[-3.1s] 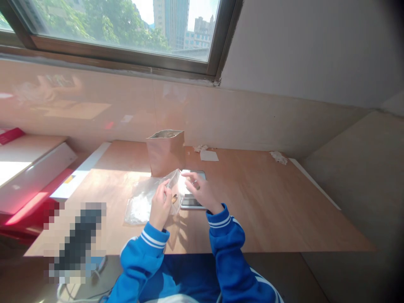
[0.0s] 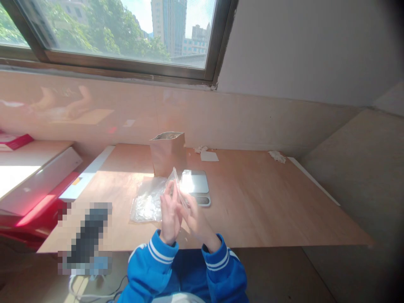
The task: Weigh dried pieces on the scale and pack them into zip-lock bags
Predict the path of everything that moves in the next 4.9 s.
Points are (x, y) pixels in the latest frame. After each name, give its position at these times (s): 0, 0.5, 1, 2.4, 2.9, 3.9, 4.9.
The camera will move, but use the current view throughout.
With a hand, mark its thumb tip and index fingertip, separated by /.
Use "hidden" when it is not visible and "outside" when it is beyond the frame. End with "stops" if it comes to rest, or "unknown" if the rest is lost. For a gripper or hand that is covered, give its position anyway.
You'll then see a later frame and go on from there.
clear zip-lock bag: (177, 198) (190, 207) (193, 206) (194, 209) stops
left hand: (161, 194)/(173, 182) (177, 193)/(176, 189) unknown
right hand: (179, 207)/(179, 187) (202, 194)/(198, 195) (211, 197)/(210, 197) (211, 198)/(209, 197) (209, 198)/(208, 198) (204, 199)/(203, 199) (198, 203)/(197, 204)

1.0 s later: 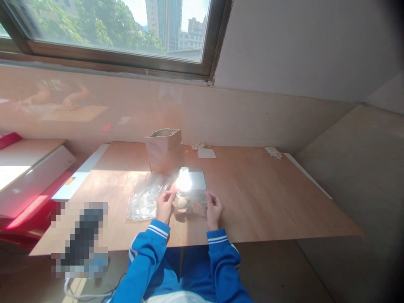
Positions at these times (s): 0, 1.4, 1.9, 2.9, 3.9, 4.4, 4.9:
right hand: (209, 194)/(207, 194) (208, 195)/(207, 194) (207, 195)/(206, 195) (202, 196)/(201, 196) (195, 201)/(195, 202) (192, 201)/(192, 202) (198, 198)/(194, 199)

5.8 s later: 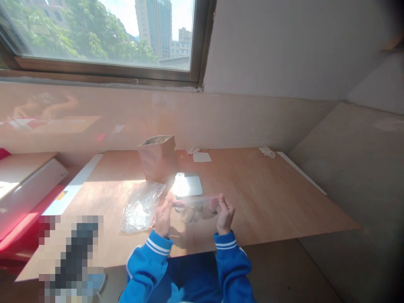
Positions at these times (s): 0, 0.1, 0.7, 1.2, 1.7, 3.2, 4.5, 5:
clear zip-lock bag: (196, 209) (220, 198) (228, 193) (230, 181) stops
brown paper pouch with red label: (158, 157) (158, 157) (159, 157) (165, 168) (169, 176) (168, 177) stops
bunch of tan dried pieces: (195, 213) (219, 201) (227, 193) (229, 182) stops
left hand: (167, 194)/(178, 199) (159, 186)/(170, 189) (145, 143)/(148, 144) (155, 163)/(155, 161) (161, 186)/(162, 182) (165, 192)/(167, 187) (158, 194)/(159, 189) (162, 196)/(162, 191)
right hand: (225, 193)/(215, 200) (241, 184)/(232, 190) (218, 192)/(220, 185) (210, 178)/(208, 168) (171, 188)/(170, 191) (173, 191)/(167, 189) (166, 195)/(161, 188) unknown

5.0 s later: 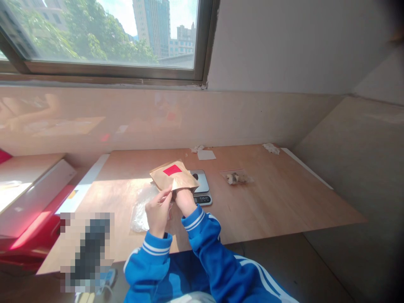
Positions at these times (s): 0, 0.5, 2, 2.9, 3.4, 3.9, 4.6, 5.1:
pale dried slice: hidden hidden hidden hidden hidden hidden (194, 185) (208, 191)
left hand: (171, 193)/(171, 188) (173, 192)/(174, 188) (156, 185)/(157, 181) (163, 189)/(163, 185) (167, 190)/(167, 187) (167, 190)/(167, 186) (160, 187)/(160, 184) (159, 185)/(159, 183)

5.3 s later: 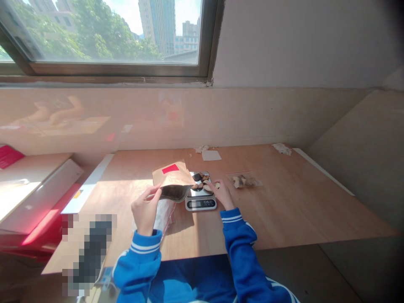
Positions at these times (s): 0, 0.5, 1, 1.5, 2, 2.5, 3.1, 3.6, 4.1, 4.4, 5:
brown paper pouch with red label: (172, 178) (173, 178) (166, 172) (169, 175) (166, 167) (166, 169) (171, 172) (176, 176) stops
pale dried slice: (219, 198) (229, 202) (227, 193) (200, 190) (195, 190) stops
left hand: (160, 189)/(160, 187) (160, 189)/(160, 186) (152, 163)/(151, 158) (153, 170)/(152, 167) (150, 164)/(147, 159) (151, 167)/(149, 163) (157, 172)/(155, 171) (165, 188)/(164, 190) (166, 189)/(166, 189) (162, 182)/(162, 183) (161, 182)/(160, 183)
right hand: (209, 182)/(214, 184) (229, 194)/(232, 196) (225, 193)/(226, 193) (201, 195)/(192, 188) (210, 197)/(204, 192) (226, 202)/(219, 200) (214, 202)/(207, 198) (178, 190)/(172, 187) unknown

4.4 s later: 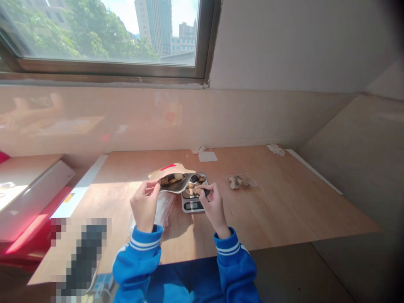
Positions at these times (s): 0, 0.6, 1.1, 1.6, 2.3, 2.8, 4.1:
brown paper pouch with red label: (171, 178) (170, 177) (170, 177) (170, 174) (171, 177) (171, 174) (161, 157)
pale dried slice: (190, 192) (190, 192) (192, 197) (224, 201) (232, 200) stops
dark dried piece: (206, 193) (200, 194) (206, 202) (236, 202) (193, 192) stops
left hand: (159, 184)/(158, 185) (157, 184)/(156, 186) (156, 184)/(155, 186) (155, 173)/(153, 174) (159, 180)/(156, 180) (157, 176)/(155, 177) (164, 216)/(156, 220)
right hand: (201, 191)/(203, 191) (197, 194)/(194, 191) (201, 199)/(199, 198) (232, 199)/(230, 198) (194, 193)/(191, 187) (219, 203)/(214, 201) (234, 211)/(233, 202)

